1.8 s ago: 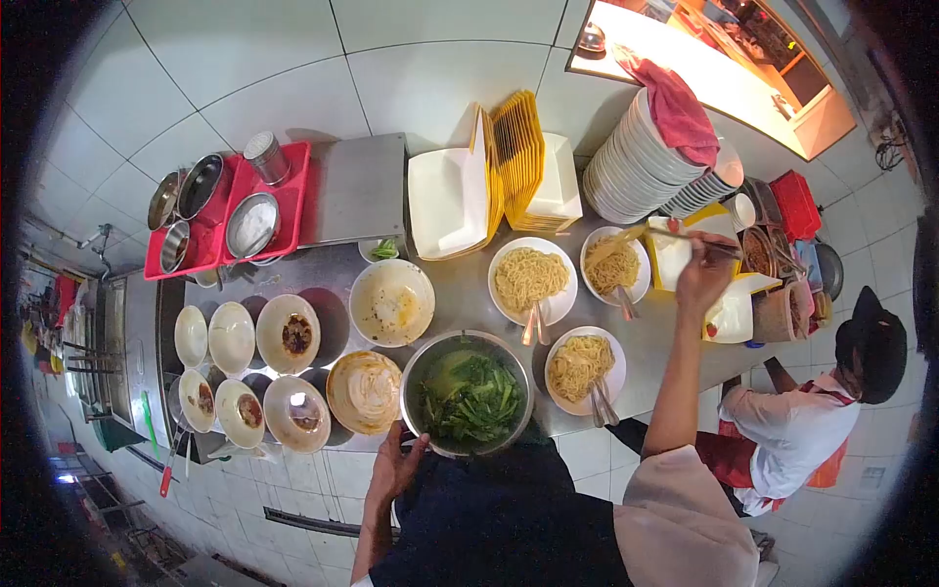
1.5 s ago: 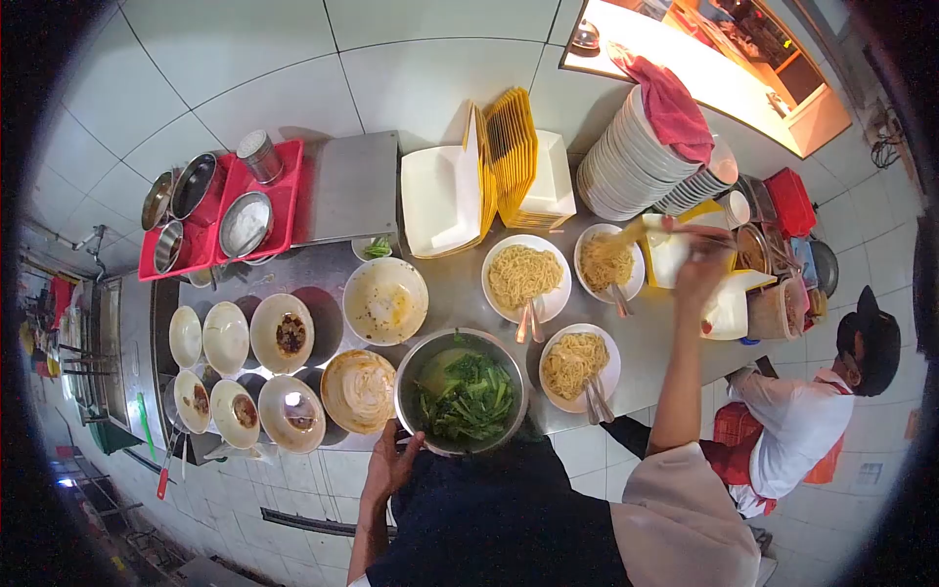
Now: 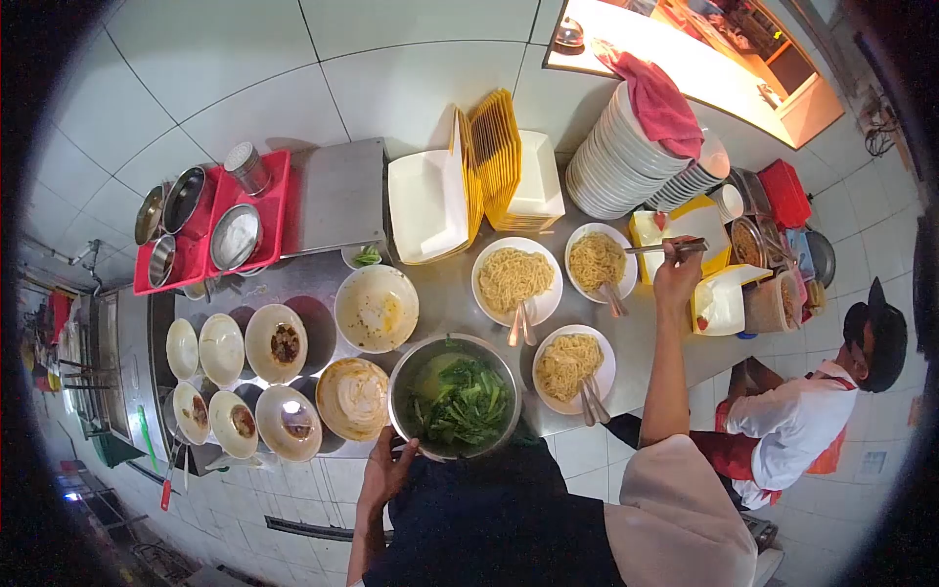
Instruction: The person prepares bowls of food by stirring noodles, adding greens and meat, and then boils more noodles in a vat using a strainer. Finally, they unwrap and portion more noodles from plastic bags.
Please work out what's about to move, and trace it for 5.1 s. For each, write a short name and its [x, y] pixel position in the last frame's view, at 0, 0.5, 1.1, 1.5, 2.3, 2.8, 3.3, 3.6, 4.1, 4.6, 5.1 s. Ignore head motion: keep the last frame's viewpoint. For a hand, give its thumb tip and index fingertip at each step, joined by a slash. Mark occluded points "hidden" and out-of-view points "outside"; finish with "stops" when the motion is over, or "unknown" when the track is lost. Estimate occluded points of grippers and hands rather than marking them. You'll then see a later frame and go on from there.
metal tongs: [663, 247] [664, 249] [661, 242] [654, 241] [657, 243] [642, 244] [653, 247] [648, 246] [664, 243] [646, 247] [661, 244]
right hand: [667, 245]/[677, 241] [665, 248]/[677, 245] [663, 238]/[670, 232] [654, 245]/[662, 221] [660, 241]/[674, 233] [649, 244]/[659, 228] [661, 244]/[672, 231] [659, 238]/[667, 230] [668, 241]/[675, 229] [669, 246]/[676, 244] [650, 244]/[656, 237]

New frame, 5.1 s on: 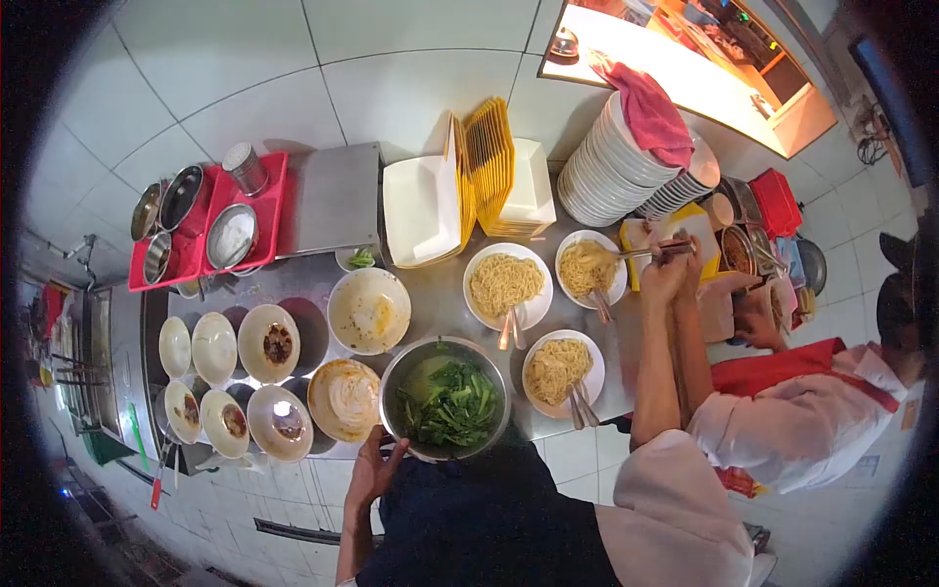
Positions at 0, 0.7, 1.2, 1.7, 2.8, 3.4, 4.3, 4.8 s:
metal tongs: [650, 251] [622, 253] [634, 254] [642, 250] [650, 243] [504, 368] [538, 339] [534, 233]
small clump of cooked greens: hidden hidden hidden hidden hidden hidden [479, 360] [499, 257]
left hand: [406, 443]/[397, 435] [406, 443]/[396, 434] [407, 442]/[397, 435] [406, 442]/[397, 434] [406, 443]/[395, 432] [425, 448]/[414, 422] [412, 432]/[405, 406] [405, 431]/[401, 418]
right hand: [640, 251]/[645, 244] [628, 259]/[628, 246] [639, 253]/[646, 242] [655, 246]/[660, 233] [653, 239]/[660, 228] [501, 379]/[511, 366] [552, 324]/[559, 317] [537, 225]/[547, 214]

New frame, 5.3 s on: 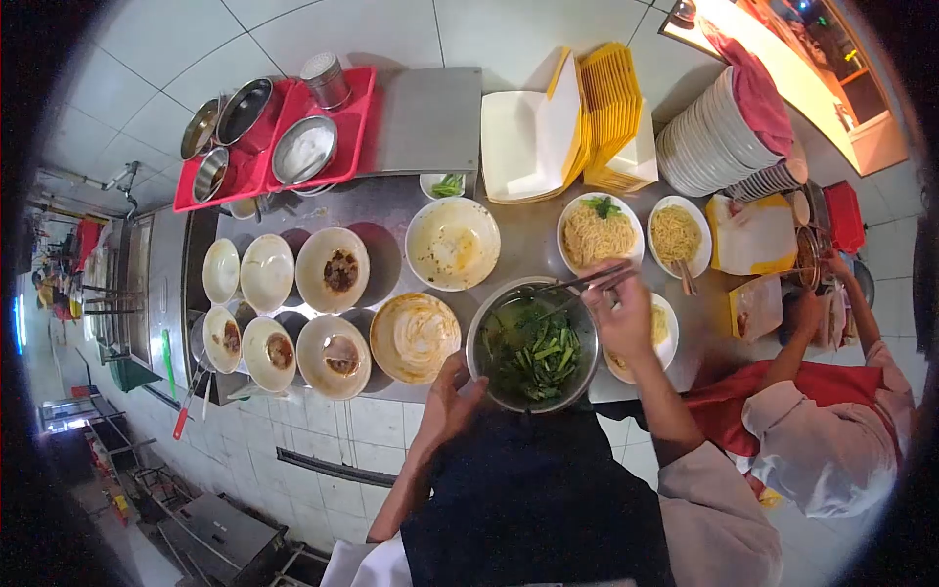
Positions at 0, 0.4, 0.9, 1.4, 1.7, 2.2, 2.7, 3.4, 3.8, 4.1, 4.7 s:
metal tongs: [584, 283] [576, 298] [647, 191] [641, 204] [646, 197] [665, 230] [559, 301] [631, 255] [647, 185] [625, 204] [604, 285]
right hand: [588, 290]/[599, 273] [575, 295]/[584, 287] [652, 185]/[662, 176] [648, 205]/[656, 193] [648, 204]/[656, 196] [656, 229]/[671, 221] [573, 304]/[567, 292] [637, 244]/[650, 233] [654, 177]/[663, 172] [635, 196]/[641, 190] [610, 285]/[622, 267]

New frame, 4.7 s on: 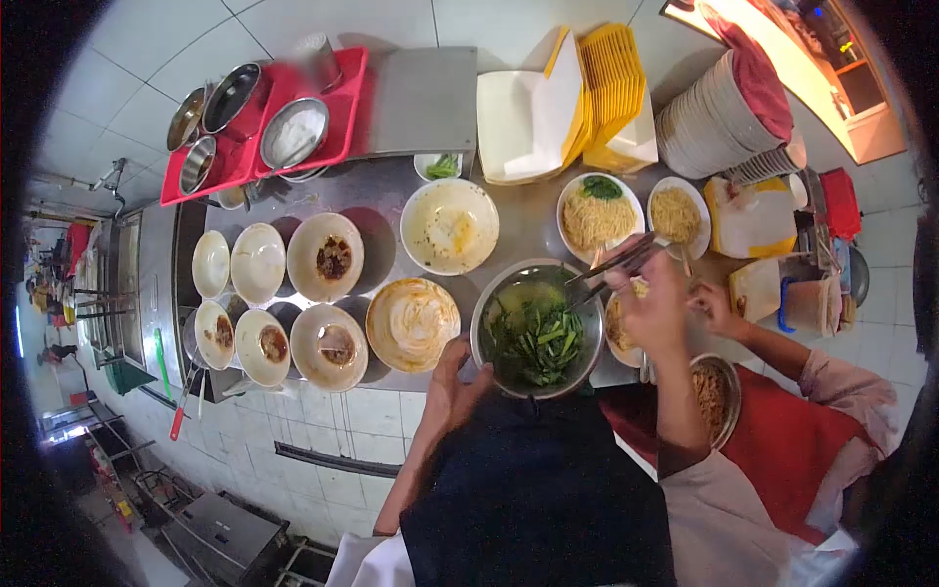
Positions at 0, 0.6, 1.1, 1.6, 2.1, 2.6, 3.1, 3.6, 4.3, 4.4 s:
metal tongs: [610, 266] [593, 321] [607, 295] [608, 325] [598, 324] [599, 333] [640, 302] [582, 275] [612, 261] [605, 264]
right hand: [616, 266]/[628, 248] [587, 330]/[585, 314] [596, 308]/[611, 287] [606, 318]/[624, 316] [581, 327]/[601, 310] [593, 331]/[612, 321] [650, 288]/[667, 277] [572, 287]/[580, 270] [615, 249]/[624, 231] [608, 251]/[617, 236]

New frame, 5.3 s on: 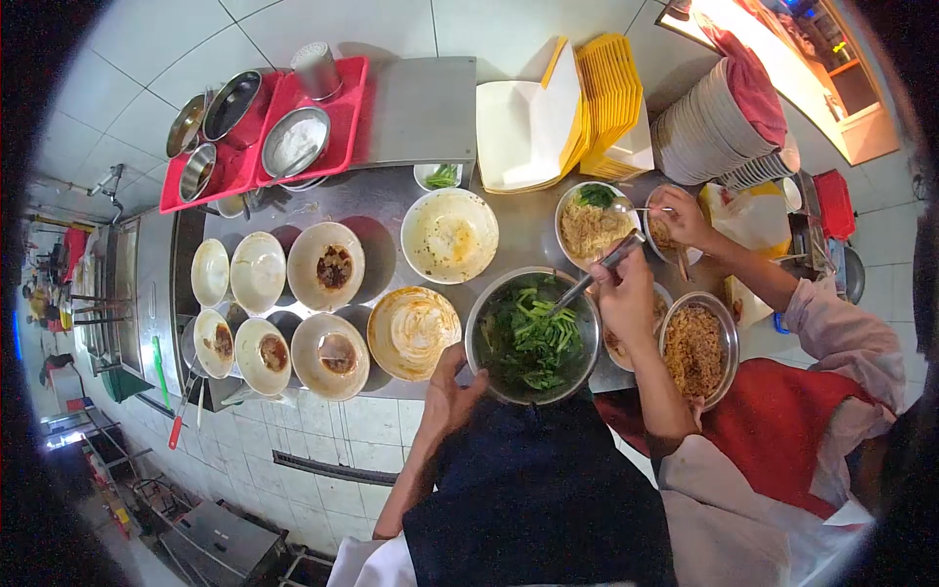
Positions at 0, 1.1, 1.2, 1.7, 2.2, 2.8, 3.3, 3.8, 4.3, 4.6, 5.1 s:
metal tongs: [597, 271] [606, 270] [613, 270] [634, 254] [662, 247] [675, 258] [681, 287] [690, 279] [613, 306] [617, 316] [645, 294]
clump of cooked leafy greens: hidden hidden [550, 301] [590, 318] [641, 308] [638, 302] [640, 296] [642, 294] [655, 295] stops
right hand: [591, 267]/[608, 254] [615, 257]/[631, 246] [618, 254]/[631, 243] [639, 237]/[644, 222] [657, 240]/[662, 220] [677, 259]/[687, 241] [677, 293]/[685, 282] [692, 283]/[700, 273] [602, 314]/[623, 296] [610, 313]/[628, 307] [660, 279]/[666, 273]

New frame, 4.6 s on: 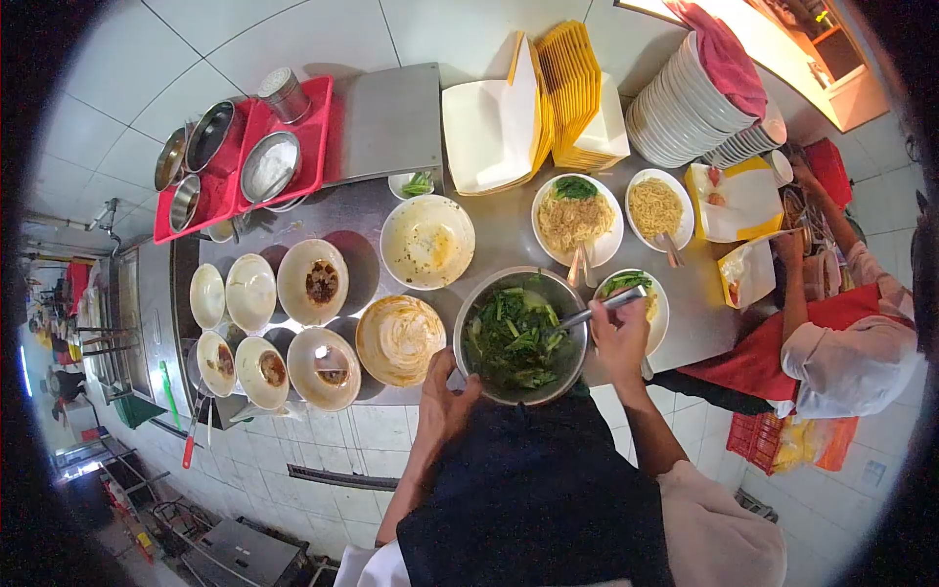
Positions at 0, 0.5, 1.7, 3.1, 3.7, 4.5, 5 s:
metal tongs: [600, 308] [627, 284] [697, 155] [695, 166] [591, 301] [606, 303] [580, 294]
clump of cooked leafy greens: hidden [570, 310] [659, 183] stops
right hand: [593, 306]/[611, 298] [641, 267]/[648, 260] [704, 159]/[706, 150] [697, 165]/[709, 150] [585, 305]/[605, 284] [605, 300]/[620, 289] [572, 291]/[588, 279]

